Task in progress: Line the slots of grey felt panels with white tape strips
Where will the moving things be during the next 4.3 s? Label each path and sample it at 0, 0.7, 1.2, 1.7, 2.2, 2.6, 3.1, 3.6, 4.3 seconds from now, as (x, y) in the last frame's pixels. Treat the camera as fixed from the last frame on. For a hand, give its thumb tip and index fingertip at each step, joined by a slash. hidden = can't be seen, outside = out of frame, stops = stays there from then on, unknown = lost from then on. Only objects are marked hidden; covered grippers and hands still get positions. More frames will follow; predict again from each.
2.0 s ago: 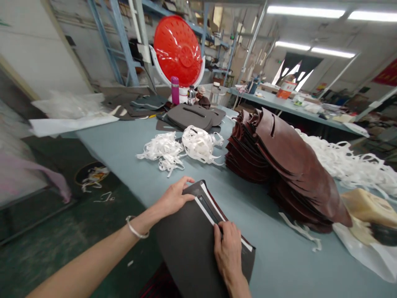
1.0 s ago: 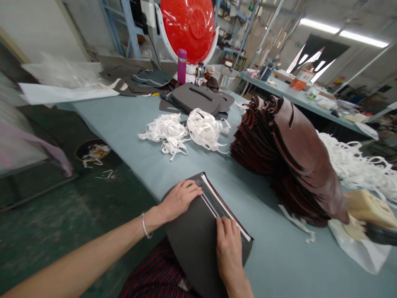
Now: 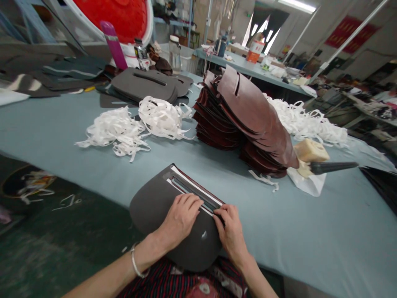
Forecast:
slotted panel, grey felt and brown leather: (181, 217) (171, 217) (171, 215) (172, 216) (176, 216) (173, 216) (165, 212) (170, 190) (169, 183)
white tape strip: (191, 199) (180, 194) (178, 193) (181, 195) (186, 197) (182, 196) (177, 207) (174, 199) (169, 187)
left hand: (197, 210)/(205, 204) (181, 203)/(189, 196) (191, 211)/(199, 207) (192, 224)/(203, 210) (195, 222)/(202, 211) (184, 219)/(189, 195) (178, 202)/(189, 188) (158, 164)/(169, 159) (124, 146)/(128, 138)
right hand: (218, 215)/(214, 214) (204, 208)/(202, 210) (204, 211)/(199, 211) (208, 220)/(202, 217) (209, 225)/(202, 221) (209, 223)/(202, 217) unknown

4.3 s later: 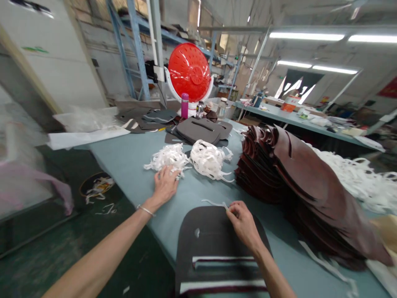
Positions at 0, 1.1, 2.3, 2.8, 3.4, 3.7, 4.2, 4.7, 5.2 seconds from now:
slotted panel, grey felt and brown leather: (220, 248) (220, 248) (220, 248) (226, 237) (222, 235) (219, 234) (216, 243) (218, 241) (235, 244)
white tape strip: (217, 204) (212, 260) (212, 253) (212, 254) (208, 237) (207, 235) (200, 231) (208, 239) (219, 251)
left hand: (177, 182)/(182, 175) (186, 240)/(184, 245) (182, 235)/(185, 234) (186, 264)/(196, 245) (195, 238)/(199, 225) (194, 238)/(196, 224) (193, 238)/(195, 223) (194, 237)/(196, 222) (196, 238)/(198, 223)
right hand: (229, 211)/(228, 216) (242, 275)/(244, 287) (245, 273)/(246, 284) (248, 276)/(248, 282) (225, 249)/(221, 254) (229, 245)/(226, 249) (208, 232)/(202, 233) (219, 255)/(210, 245) (254, 281)/(247, 273)

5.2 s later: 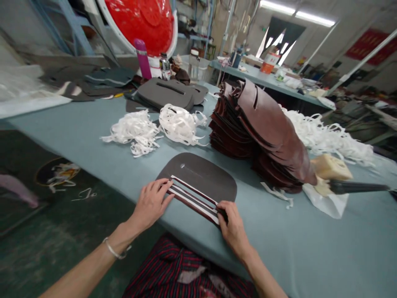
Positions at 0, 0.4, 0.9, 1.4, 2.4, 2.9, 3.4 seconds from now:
white tape strip: (194, 199) (200, 203) (190, 198) stops
left hand: (172, 194)/(173, 182) (170, 194)/(174, 184) (171, 194)/(176, 185) (206, 220)/(211, 214) (203, 220)/(209, 214) (203, 219)/(210, 206) (204, 222)/(213, 214)
right hand: (222, 212)/(216, 208) (183, 194)/(177, 188) (208, 216)/(204, 211) (218, 217)/(216, 216) (216, 215)/(212, 218) (216, 215)/(211, 214) (219, 222)/(211, 217)

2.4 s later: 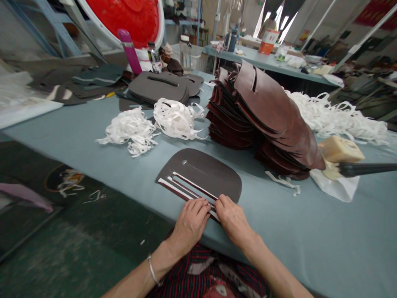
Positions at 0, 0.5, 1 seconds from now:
right hand: (220, 208)/(215, 212) (219, 208)/(214, 208) (223, 216)/(214, 211)

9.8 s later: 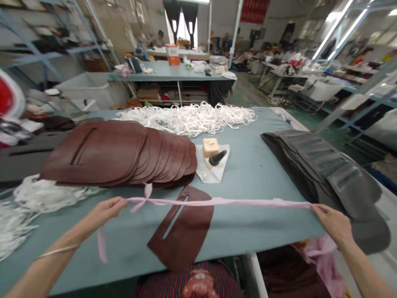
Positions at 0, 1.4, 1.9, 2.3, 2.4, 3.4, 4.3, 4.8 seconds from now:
slotted panel, grey felt and brown leather: (184, 228) (139, 235) (40, 170) (29, 121) (80, 129) (152, 152) stops
slotted panel, grey felt and brown leather: hidden hidden hidden hidden hidden hidden (82, 131) outside
pink fabric ribbon: (214, 202) (199, 199) stops
left hand: (129, 200)/(128, 209) (120, 229)/(117, 240) outside/(5, 170) outside/(20, 103) (40, 114)/(50, 121) (100, 141)/(91, 136) (102, 134)/(107, 136) outside

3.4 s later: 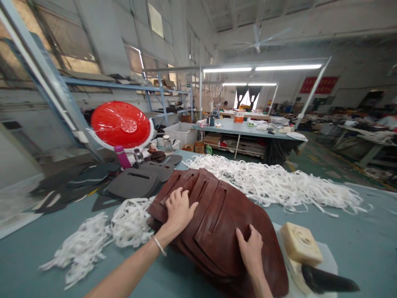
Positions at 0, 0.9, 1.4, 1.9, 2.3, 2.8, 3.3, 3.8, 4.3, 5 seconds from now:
slotted panel, grey felt and brown leather: hidden (200, 204) (89, 243) outside outside outside outside stops
white tape strip: hidden hidden hidden hidden hidden (138, 236) (141, 237) (135, 240) (130, 239) (139, 251)
left hand: (194, 201)/(189, 192) (204, 201)/(205, 203) (114, 181)/(115, 184) unknown
right hand: (240, 229)/(249, 224) (241, 230)/(248, 224) (242, 228)/(248, 223) outside outside (147, 255)/(147, 238) (149, 251)/(148, 245) (138, 255)/(141, 254) (131, 248)/(131, 244) (145, 281)/(143, 288)

